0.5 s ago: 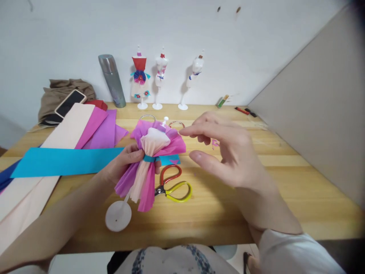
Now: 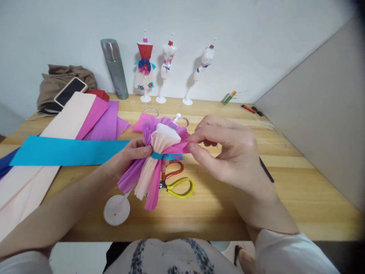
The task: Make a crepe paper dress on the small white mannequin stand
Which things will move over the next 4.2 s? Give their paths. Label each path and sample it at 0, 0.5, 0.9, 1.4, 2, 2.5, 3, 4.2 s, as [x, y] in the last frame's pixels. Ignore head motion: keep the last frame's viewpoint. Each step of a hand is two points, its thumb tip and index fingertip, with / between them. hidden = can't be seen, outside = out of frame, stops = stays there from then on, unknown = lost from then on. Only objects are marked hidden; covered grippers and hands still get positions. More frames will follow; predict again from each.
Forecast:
small white mannequin with pink and purple crepe dress: [156, 155] [159, 157] [151, 150] [140, 153] [148, 153] [152, 150] [157, 146] hidden
left hand: [156, 148]/[164, 154] [161, 150]/[170, 155] [148, 143]/[160, 146] [139, 153]/[156, 148] [148, 157]/[152, 141] unknown
right hand: [189, 142]/[194, 153] [187, 147]/[186, 160] [194, 138]/[190, 134] [157, 163]/[159, 168] [165, 154]/[172, 173] [182, 160]/[187, 167] [171, 154]/[160, 142] [191, 143]/[188, 136]

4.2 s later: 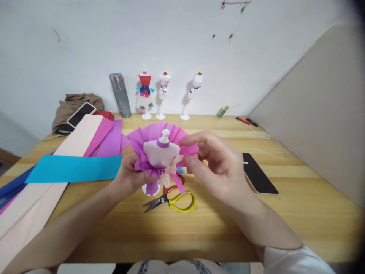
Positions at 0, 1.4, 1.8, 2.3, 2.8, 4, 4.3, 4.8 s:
small white mannequin with pink and purple crepe dress: hidden hidden [145, 154] [148, 158] [155, 163] [161, 167] [161, 167] [154, 159]
right hand: [184, 156]/[181, 151] [199, 161]/[202, 151] [159, 179]/[173, 182] [156, 172]/[167, 178] [163, 160]/[164, 161] [174, 163]/[181, 185] [172, 165]/[177, 182] [168, 179]/[154, 177]

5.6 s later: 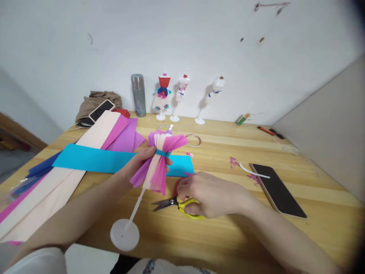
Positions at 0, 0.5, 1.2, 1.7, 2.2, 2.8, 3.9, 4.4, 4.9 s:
small white mannequin with pink and purple crepe dress: [159, 154] [162, 163] [154, 168] [155, 166] [155, 173] [145, 179] [166, 177] stops
scissors with yellow and red handles: [179, 202] [180, 204] [243, 194] [197, 177] [213, 161] [175, 188] [203, 177] [204, 185] [193, 187]
left hand: [158, 146]/[166, 155] [162, 155]/[168, 164] [154, 162]/[157, 164] [155, 161]/[159, 161] [158, 171]/[159, 164] [155, 179]/[151, 171] [169, 174]/[166, 170] stops
right hand: [185, 206]/[189, 207] [185, 203]/[181, 200] [235, 209]/[218, 185] [191, 183]/[183, 174] [199, 168]/[188, 155] [173, 192]/[168, 174] [187, 181]/[192, 175] [191, 188]/[196, 184] [186, 187]/[189, 180]

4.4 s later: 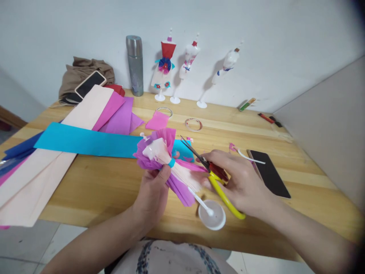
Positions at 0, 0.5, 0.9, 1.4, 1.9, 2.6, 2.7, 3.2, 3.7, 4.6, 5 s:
small white mannequin with pink and purple crepe dress: [170, 163] [168, 162] [153, 154] [168, 147] [173, 138] [169, 159] [170, 174] [172, 170] [172, 172] [163, 171] [161, 169]
scissors with yellow and red handles: [210, 171] [197, 173] [210, 164] [200, 171] [207, 168] stops
left hand: [175, 162]/[170, 155] [175, 161]/[171, 156] [155, 155]/[151, 143] [169, 144]/[167, 139] [178, 133]/[173, 133] [161, 174]/[159, 177] [152, 179]/[148, 191] [158, 157]/[153, 162] [148, 173]/[151, 177] [155, 169]/[162, 171] [156, 169]/[160, 173]
right hand: [197, 175]/[201, 170] [191, 173]/[193, 165] [203, 164]/[202, 156] [205, 171]/[193, 161] [192, 188]/[186, 183] [208, 179]/[205, 185] [212, 172]/[206, 177] [203, 173]/[201, 182] [209, 166]/[202, 166] [166, 168]/[173, 176] [164, 169]/[170, 175]

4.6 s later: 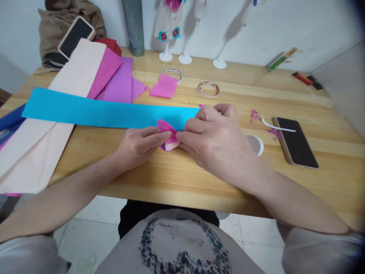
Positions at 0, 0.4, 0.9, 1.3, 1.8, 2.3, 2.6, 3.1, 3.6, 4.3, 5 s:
small white mannequin with pink and purple crepe dress: [173, 139] [169, 138] [169, 137] [168, 137] [168, 137] [167, 136] [168, 136] [168, 136] [168, 136] [170, 136] [180, 138]
left hand: [163, 137]/[171, 139] [164, 137]/[169, 141] [165, 137]/[165, 141] [164, 139]/[167, 135] [165, 138]/[166, 135] [165, 138]/[164, 141] [163, 138]/[164, 140] [164, 137]/[163, 144] [162, 139]/[165, 137] [159, 137]/[162, 133] [148, 125]/[149, 137]
right hand: [175, 135]/[184, 145] [173, 138]/[180, 145] [170, 136]/[176, 141] [169, 137]/[175, 141] [168, 137]/[175, 141] [168, 134]/[172, 136] [168, 134]/[176, 138] [169, 135]/[175, 139] [168, 135]/[176, 139] [176, 136]/[177, 141] [226, 123]/[232, 133]

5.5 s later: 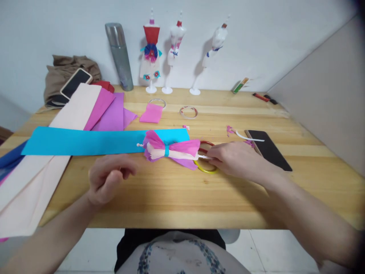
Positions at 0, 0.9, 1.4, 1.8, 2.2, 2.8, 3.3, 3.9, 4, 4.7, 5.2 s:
small white mannequin with pink and purple crepe dress: [167, 151] [160, 100] [168, 91] [164, 93] [161, 95] [169, 108] [169, 110] [174, 112] [176, 113] [171, 108] [172, 106]
left hand: [122, 172]/[138, 174] [171, 98]/[173, 104] [178, 90]/[182, 95] [164, 92]/[173, 97] [159, 96]/[168, 99] [170, 109]/[176, 110] [170, 109]/[177, 114] [176, 115]/[180, 112] [178, 116]/[181, 114] [176, 107]/[184, 110] [173, 106]/[182, 109]
right hand: [205, 153]/[209, 163] [182, 146]/[193, 150] [194, 114]/[197, 123] [181, 126]/[190, 136] [195, 116]/[186, 139] [184, 131]/[191, 138] [184, 127]/[183, 137] [189, 109]/[187, 116] [188, 109]/[186, 116] [192, 124]/[192, 133] [189, 124]/[182, 129]

